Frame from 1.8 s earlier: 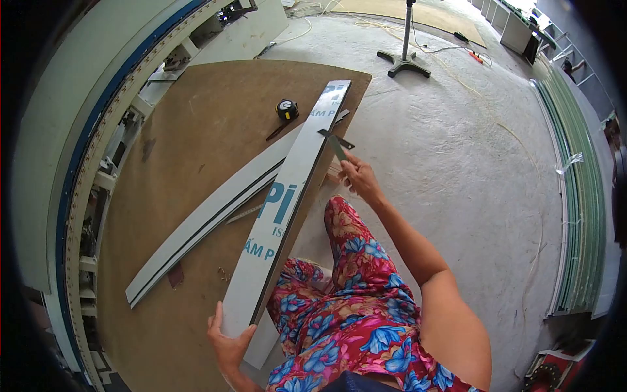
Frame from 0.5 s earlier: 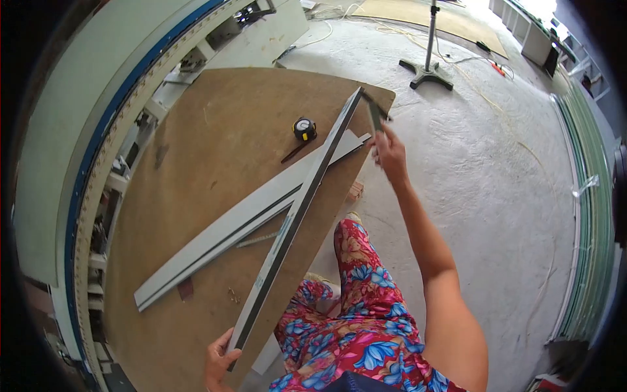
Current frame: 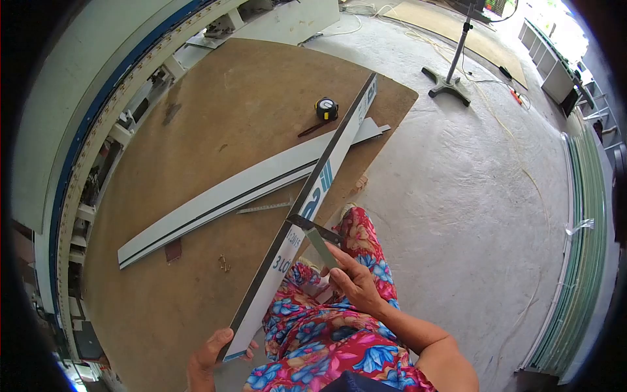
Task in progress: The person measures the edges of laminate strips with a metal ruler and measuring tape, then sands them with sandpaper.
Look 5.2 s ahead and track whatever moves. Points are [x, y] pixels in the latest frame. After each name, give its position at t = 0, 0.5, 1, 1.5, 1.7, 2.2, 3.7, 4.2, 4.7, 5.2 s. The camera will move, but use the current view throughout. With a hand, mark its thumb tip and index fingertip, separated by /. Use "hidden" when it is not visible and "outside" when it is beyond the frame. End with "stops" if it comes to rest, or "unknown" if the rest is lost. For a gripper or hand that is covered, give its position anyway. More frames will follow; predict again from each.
white laminate strip with blue printed film: [313, 199] [318, 200] [317, 198] [319, 197] [319, 197] [320, 190] [301, 201] [256, 207] [244, 215] [249, 205]
scraper tool with green block handle and metal blade: [321, 247] [328, 227] [339, 227] [329, 226] [338, 202] [357, 156] [349, 153] [226, 265] [229, 259] [252, 219]
left hand: [228, 330]/[250, 334] [237, 334]/[257, 341] [238, 332]/[258, 340] [238, 332]/[259, 340] [240, 333]/[261, 340] [234, 328]/[253, 330] [207, 339]/[232, 327] [186, 311]/[185, 304] [179, 309]/[178, 304] [182, 310]/[177, 304]
right hand: [333, 271]/[328, 242] [341, 250]/[333, 229] [344, 240]/[354, 213] [343, 235]/[342, 222] [351, 217]/[351, 204] [367, 171]/[368, 162] [360, 171]/[359, 143] [258, 278]/[233, 255] [261, 271]/[233, 251] [285, 236]/[263, 209]

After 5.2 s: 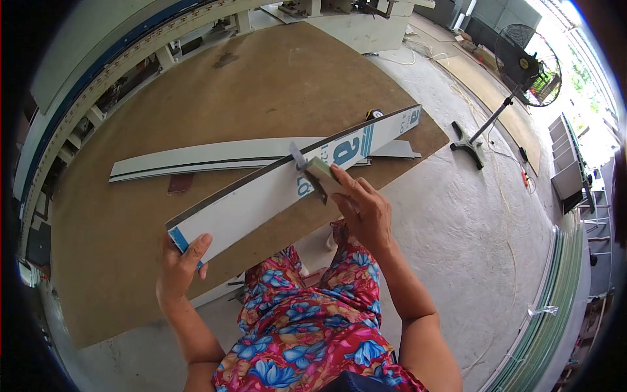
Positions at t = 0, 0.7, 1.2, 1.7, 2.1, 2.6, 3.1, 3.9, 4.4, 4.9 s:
white laminate strip with blue printed film: [326, 159] [328, 155] [329, 158] [330, 158] [329, 158] [330, 159] [330, 163] [360, 155] [360, 157] [359, 148]
scraper tool with green block handle and metal blade: [320, 172] [342, 166] [348, 159] [371, 145] [386, 133] [410, 124] [436, 118] [351, 223] [330, 232] [377, 175]
left hand: [205, 234]/[195, 227] [203, 237]/[193, 229] [204, 241]/[192, 231] [201, 243]/[190, 233] [196, 239]/[188, 232] [189, 241]/[181, 232] [190, 239]/[187, 229] [229, 240]/[238, 218] [233, 247]/[244, 225] [218, 234]/[227, 212]
right hand: [340, 199]/[337, 167] [355, 187]/[356, 159] [364, 177]/[362, 153] [385, 164]/[384, 142] [398, 150]/[397, 130] [416, 136]/[419, 120] [439, 129]/[441, 120] [361, 236]/[370, 214] [345, 243]/[349, 222] [384, 193]/[390, 173]

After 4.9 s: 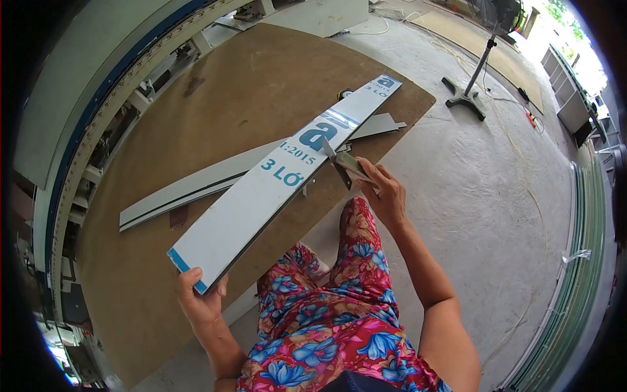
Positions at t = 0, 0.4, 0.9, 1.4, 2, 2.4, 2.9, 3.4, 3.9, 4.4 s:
white laminate strip with blue printed film: [310, 146] [312, 136] [294, 138] [292, 142] [301, 136] [322, 130] [344, 123] [296, 125] [287, 130] [285, 132]
scraper tool with green block handle and metal blade: [348, 165] [375, 130] [384, 116] [418, 99] [401, 136] [395, 130] [401, 137] [402, 103] [394, 88] [389, 86]
left hand: [191, 268]/[200, 245] [181, 259]/[186, 241] [160, 249]/[165, 238] [160, 247]/[164, 232] [176, 252]/[177, 215] [185, 296]/[171, 218] [200, 333]/[175, 227] [131, 267]/[159, 220] [126, 251]/[150, 219] [126, 246]/[149, 219]
right hand: [361, 181]/[361, 159] [384, 146]/[386, 128] [395, 131]/[394, 114] [422, 104]/[425, 99] [408, 129]/[393, 128] [402, 123]/[390, 121] [409, 132]/[396, 130] [411, 98]/[400, 96] [400, 82]/[390, 84] [397, 82]/[385, 82]

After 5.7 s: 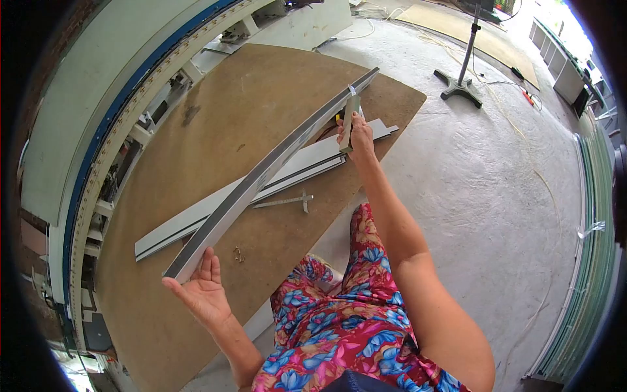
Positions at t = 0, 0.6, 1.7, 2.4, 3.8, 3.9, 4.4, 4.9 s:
white laminate strip with blue printed film: [284, 152] [247, 238] [164, 389] [179, 364] [224, 228] [192, 236] [120, 348] [128, 343]
scraper tool with green block handle and metal blade: [350, 121] [331, 153] [273, 245] [252, 286] [299, 228] [273, 230] [181, 309] [206, 291]
left hand: [161, 281]/[177, 250] [173, 284]/[189, 254] [187, 286]/[206, 260] [191, 286]/[213, 261] [281, 323]/[272, 292] [269, 326]/[258, 296] [230, 368]/[219, 354] [190, 363]/[183, 363]
right hand: [355, 112]/[345, 115] [337, 144]/[326, 147] [274, 251]/[268, 232] [258, 297]/[248, 277] [290, 233]/[296, 217] [260, 235]/[268, 216] [178, 321]/[183, 313] [210, 304]/[210, 293]

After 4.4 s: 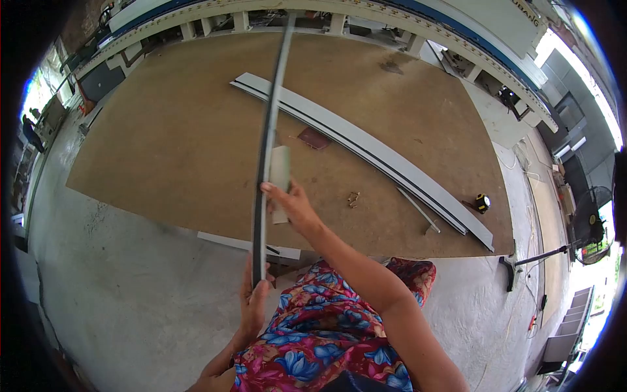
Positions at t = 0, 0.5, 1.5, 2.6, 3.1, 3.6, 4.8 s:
white laminate strip with blue printed film: [267, 147] [180, 133] [190, 150] stops
scraper tool with green block handle and metal blade: [280, 180] [313, 195] [460, 261] [461, 276] [460, 268] [459, 274] [446, 219]
long plain white laminate strip: [367, 142] [367, 142] [367, 142] [407, 178] [474, 159] [461, 245] [380, 211]
left hand: [263, 282]/[253, 254] [187, 217]/[174, 206] [352, 152]/[355, 127] [388, 157]/[383, 146] [497, 173]/[493, 152] [520, 249]/[512, 237] [363, 273]/[354, 219]
right hand: [266, 186]/[268, 183] [305, 208]/[307, 199] [448, 266]/[449, 262] [450, 278]/[451, 275] [449, 269]/[453, 261] [472, 274]/[464, 256] [437, 211]/[432, 209]

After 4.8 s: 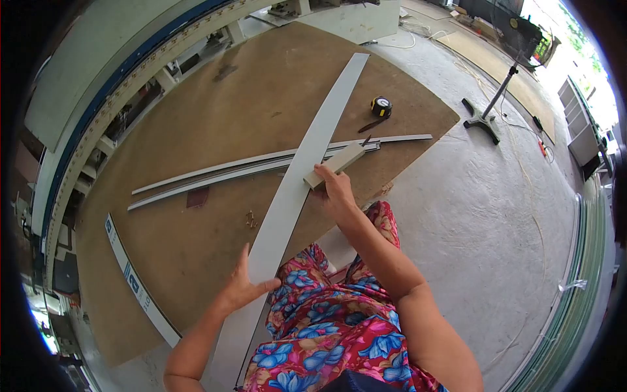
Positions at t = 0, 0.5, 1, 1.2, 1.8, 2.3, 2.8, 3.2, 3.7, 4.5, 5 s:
scraper tool with green block handle and metal blade: [336, 164] [336, 146] [339, 103] [336, 101] [328, 136] [329, 137] [319, 171] [309, 217] [314, 186] [303, 151] [316, 153]
long plain white laminate strip: [289, 201] [283, 199] [287, 196] [287, 196] [285, 200] [288, 201] [285, 200] [289, 201] [294, 200] [282, 205] [285, 189]
left hand: [277, 284]/[245, 244] [262, 290]/[256, 255] [266, 290]/[263, 258] [270, 287]/[266, 256] [274, 276]/[265, 245] [278, 271]/[268, 242] [280, 259]/[271, 234] [284, 249]/[276, 226] [292, 248]/[279, 225] [243, 298]/[254, 300] [250, 261]/[266, 264]
right hand: [316, 167]/[318, 166] [328, 151]/[327, 152] [338, 110]/[337, 108] [336, 109]/[335, 107] [332, 149]/[333, 139] [330, 151]/[330, 146] [327, 189]/[326, 174] [321, 236]/[318, 215] [305, 209]/[312, 206] [290, 177]/[296, 167] [320, 168]/[319, 155]

